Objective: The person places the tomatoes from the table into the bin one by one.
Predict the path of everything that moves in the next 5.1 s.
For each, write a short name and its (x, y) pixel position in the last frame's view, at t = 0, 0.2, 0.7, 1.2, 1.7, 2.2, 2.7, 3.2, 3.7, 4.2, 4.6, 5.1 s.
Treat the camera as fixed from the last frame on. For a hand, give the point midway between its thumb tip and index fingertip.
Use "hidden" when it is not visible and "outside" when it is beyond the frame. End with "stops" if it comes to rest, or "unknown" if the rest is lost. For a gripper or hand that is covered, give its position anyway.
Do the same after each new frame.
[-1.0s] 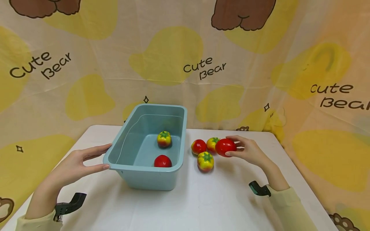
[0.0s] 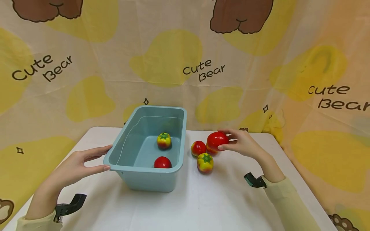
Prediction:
red tomato: (217, 141) (215, 140) (210, 134) (203, 131) (199, 130) (196, 128) (192, 127) (185, 125) (179, 124) (172, 124) (167, 124) (158, 123)
right hand: (217, 140) (214, 139) (209, 133) (203, 130) (199, 128) (196, 126) (192, 124) (186, 122) (178, 122) (171, 121) (166, 121) (158, 120)

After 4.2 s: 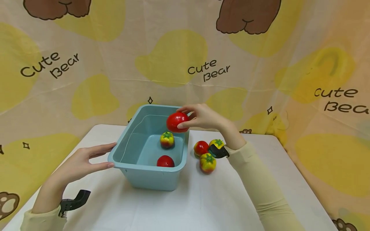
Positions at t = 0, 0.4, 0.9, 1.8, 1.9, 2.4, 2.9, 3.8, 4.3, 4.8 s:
red tomato: (178, 123) (173, 122) (165, 122) (152, 151) stops
right hand: (175, 120) (171, 120) (162, 119) (160, 120) (163, 121) (176, 125) (188, 129) (199, 139) (205, 145) (209, 150)

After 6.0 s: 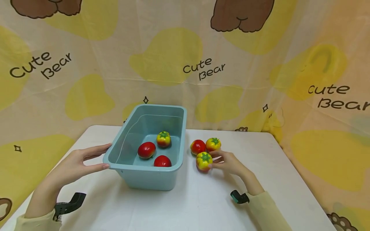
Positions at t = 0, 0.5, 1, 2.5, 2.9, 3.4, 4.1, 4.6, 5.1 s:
yellow-red tomato with green stem: (204, 161) (203, 161) (203, 161) (207, 161) (208, 159) (208, 157) (206, 151) (203, 148) (201, 143)
right hand: (206, 161) (203, 161) (202, 161) (206, 161) (207, 160) (207, 158) (204, 153) (202, 149) (201, 144)

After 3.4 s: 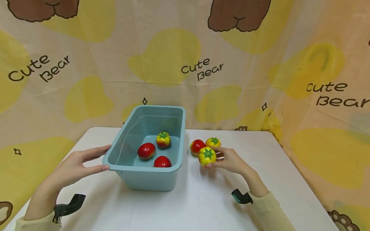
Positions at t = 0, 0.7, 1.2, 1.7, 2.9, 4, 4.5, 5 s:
yellow-red tomato with green stem: (207, 157) (205, 151) (203, 147) (201, 143) (193, 132) (179, 126) (174, 124) (169, 121)
right hand: (207, 157) (203, 153) (201, 149) (200, 144) (192, 132) (178, 126) (173, 124) (167, 123)

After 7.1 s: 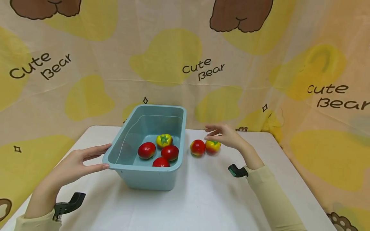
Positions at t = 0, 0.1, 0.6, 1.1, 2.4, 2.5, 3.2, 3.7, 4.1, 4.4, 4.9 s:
right hand: (203, 134) (205, 135) (212, 137) (217, 137) (213, 143) (212, 143) (213, 144) (215, 145) (215, 144) (215, 143) (212, 141)

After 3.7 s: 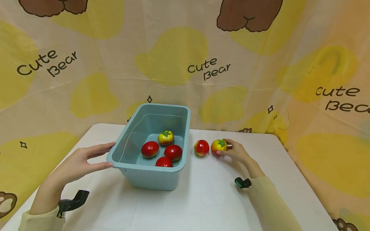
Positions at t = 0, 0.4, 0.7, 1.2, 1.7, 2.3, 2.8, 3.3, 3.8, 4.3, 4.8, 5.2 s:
yellow-red tomato with green stem: (219, 148) (220, 146) (220, 145) (218, 143) (214, 141) (211, 140) (209, 139) (206, 138) (201, 136) (196, 132) (189, 129) (183, 124)
right hand: (218, 146) (219, 145) (219, 144) (217, 142) (213, 141) (210, 139) (208, 139) (205, 138) (201, 136) (196, 132) (189, 128) (182, 123)

